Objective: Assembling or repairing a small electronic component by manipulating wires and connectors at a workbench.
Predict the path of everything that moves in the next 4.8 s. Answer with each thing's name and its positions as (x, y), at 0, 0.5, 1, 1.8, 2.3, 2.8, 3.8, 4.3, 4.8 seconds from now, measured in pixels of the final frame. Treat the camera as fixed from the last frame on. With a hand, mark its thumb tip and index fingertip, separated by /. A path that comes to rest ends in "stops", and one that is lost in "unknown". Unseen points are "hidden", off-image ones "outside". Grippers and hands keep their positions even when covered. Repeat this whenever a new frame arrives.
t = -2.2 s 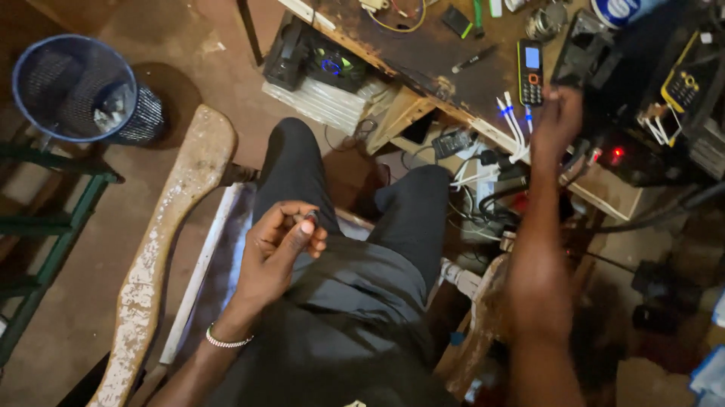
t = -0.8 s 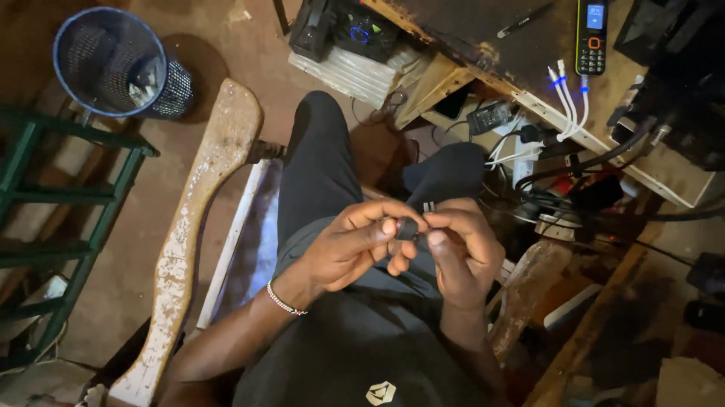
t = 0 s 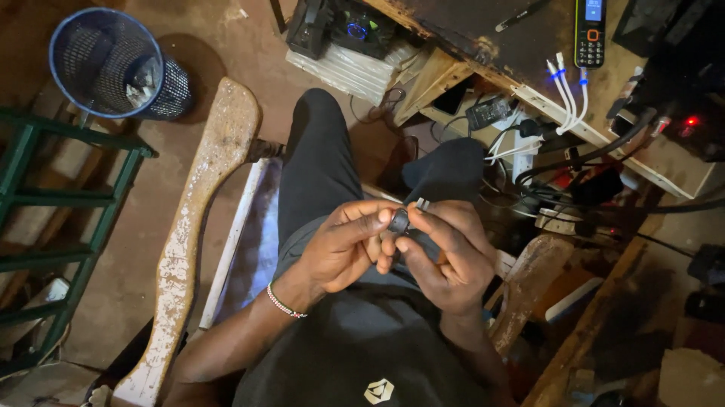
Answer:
small black and red connector: (399, 222) (407, 233) (411, 244) (417, 247) (424, 258) (425, 263) (413, 256) (409, 246) (410, 250)
small metal plug piece: (421, 205) (427, 219) (428, 224) (432, 220) (441, 233) (440, 239) (461, 245) hidden hidden
left hand: (386, 217)/(404, 209) (396, 229)/(414, 218) (404, 235)/(421, 234) (411, 237)/(424, 237) (415, 260)/(426, 266) (420, 273)/(437, 277) (419, 265)/(426, 263) (410, 264)/(426, 245) (419, 267)/(426, 241)
right hand: (399, 234)/(414, 210) (411, 241)/(420, 226) (413, 257)/(423, 234) (413, 264)/(429, 233) (426, 267)/(434, 243) (425, 272)/(433, 249) (454, 257)/(473, 239) (429, 262)/(428, 247) (433, 252)/(432, 240)

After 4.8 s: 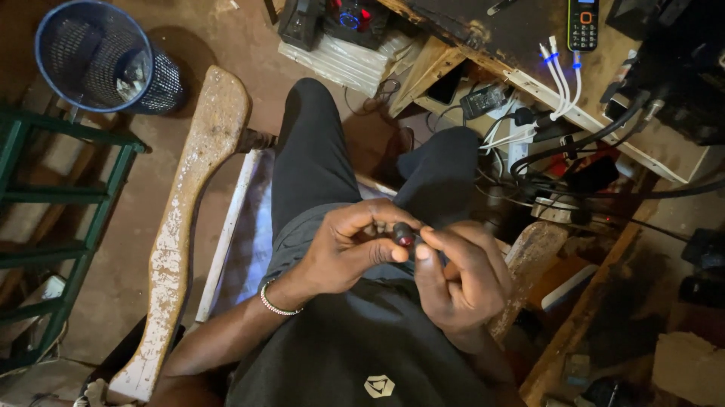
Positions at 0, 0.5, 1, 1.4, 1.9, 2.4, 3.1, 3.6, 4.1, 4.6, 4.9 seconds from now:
small black and red connector: (403, 235) (403, 234) (404, 233) (399, 225) (392, 218) (371, 198) (381, 198) (377, 197) (374, 217) (382, 223) (388, 225)
left hand: (412, 253)/(419, 226) (414, 252)/(416, 226) (414, 245)/(417, 219) (406, 229)/(410, 211) (405, 231)/(409, 203) (360, 221)/(363, 191) (362, 235)/(372, 201) (358, 231)/(370, 196) (365, 235)/(376, 220) (385, 234)/(401, 215) (389, 234)/(410, 221)
right hand: (426, 237)/(425, 224) (424, 235)/(423, 229) (426, 227)/(418, 226) (423, 225)/(414, 222) (416, 216)/(408, 213) (391, 191)/(393, 191) (402, 191)/(403, 188) (398, 192)/(399, 186) (394, 215)/(396, 214) (401, 224)/(399, 223) (415, 229)/(409, 224)

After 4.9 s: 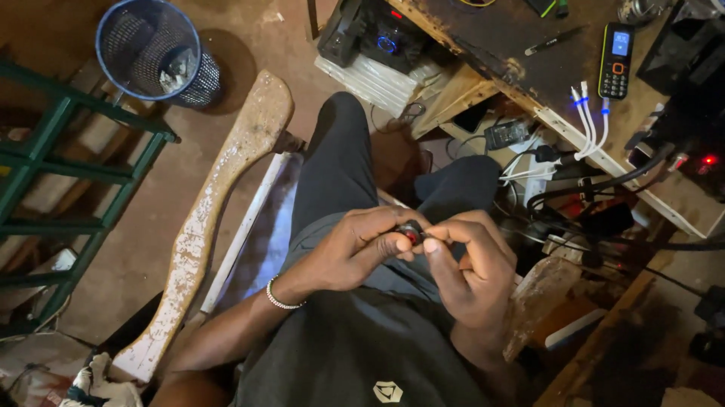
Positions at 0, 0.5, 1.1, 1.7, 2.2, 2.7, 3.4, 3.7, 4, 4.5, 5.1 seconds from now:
left hand: (413, 240)/(433, 231) (417, 237)/(433, 234) (424, 235)/(442, 225) (421, 234)/(438, 217) (421, 234)/(438, 216) (412, 236)/(432, 213) (416, 239)/(433, 211) (409, 240)/(429, 211) (412, 239)/(432, 220) (411, 230)/(437, 220) (417, 240)/(440, 224)
right hand: (437, 239)/(431, 234) (437, 242)/(433, 236) (436, 229)/(435, 221) (429, 228)/(428, 222) (431, 228)/(433, 223) (430, 228)/(430, 222) (428, 229)/(428, 226) (428, 233)/(429, 226) (422, 232)/(424, 228) (426, 236)/(430, 230) (435, 238)/(434, 231)

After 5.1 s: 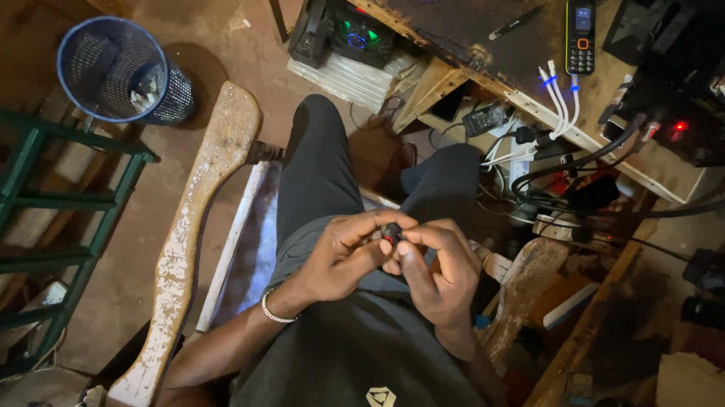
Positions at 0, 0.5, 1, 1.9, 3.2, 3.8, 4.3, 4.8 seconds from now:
small black and red connector: (391, 234) (398, 230) (399, 232) (398, 234) (400, 240) (405, 245) (406, 249) (408, 251)
left hand: (393, 243)/(415, 223) (393, 226)/(417, 215) (392, 233)/(402, 214) (403, 246)/(389, 226) (402, 256)/(390, 247) (405, 262)/(394, 249) stops
right hand: (411, 238)/(410, 231) (408, 235)/(410, 230) (417, 238)/(419, 234) (407, 235)/(414, 232) (420, 246)/(420, 248) (424, 248)/(423, 253) (426, 251)/(428, 259) (425, 252)/(430, 262)

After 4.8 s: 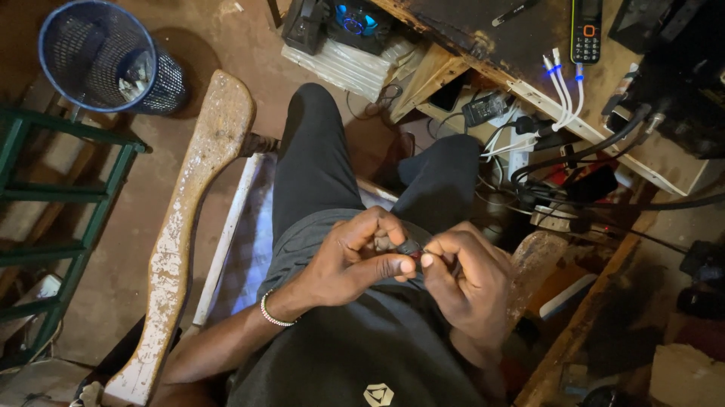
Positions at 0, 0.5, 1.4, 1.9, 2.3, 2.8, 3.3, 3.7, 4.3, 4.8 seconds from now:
small black and red connector: (410, 250) (405, 237) (405, 248) (409, 250) (411, 251) (410, 244) (401, 241) (407, 241) (407, 235) hidden
left hand: (409, 266)/(401, 248) (408, 252)/(394, 242) (413, 265)/(404, 248) (413, 268)/(406, 250) (407, 260)/(405, 248) (409, 253)/(421, 237) (403, 242)/(411, 242) (406, 249)/(421, 233) (400, 239)/(409, 228) (334, 144)/(346, 150)
right hand: (427, 251)/(432, 260) (424, 240)/(425, 242) (422, 246)/(417, 251) (425, 251)/(422, 254) (432, 251)/(430, 249) (426, 249)/(427, 243) (414, 251)/(416, 244) (425, 245)/(426, 241) (420, 238)/(426, 236) (406, 178)/(401, 175)

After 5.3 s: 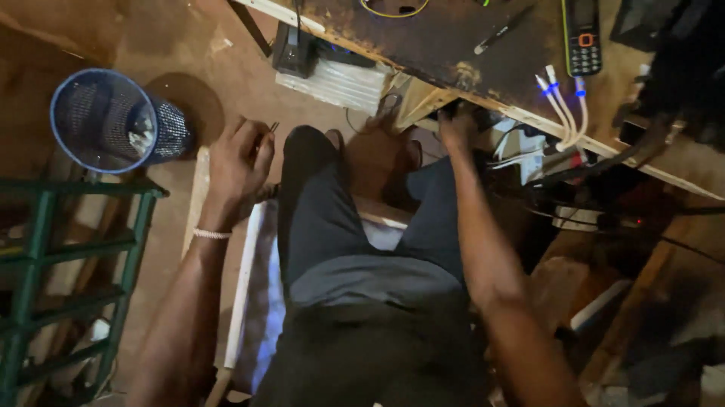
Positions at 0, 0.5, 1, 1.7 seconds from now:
right hand: (439, 111)/(451, 112) (416, 103)/(425, 109) (419, 108)/(432, 113) (368, 154)/(372, 147)

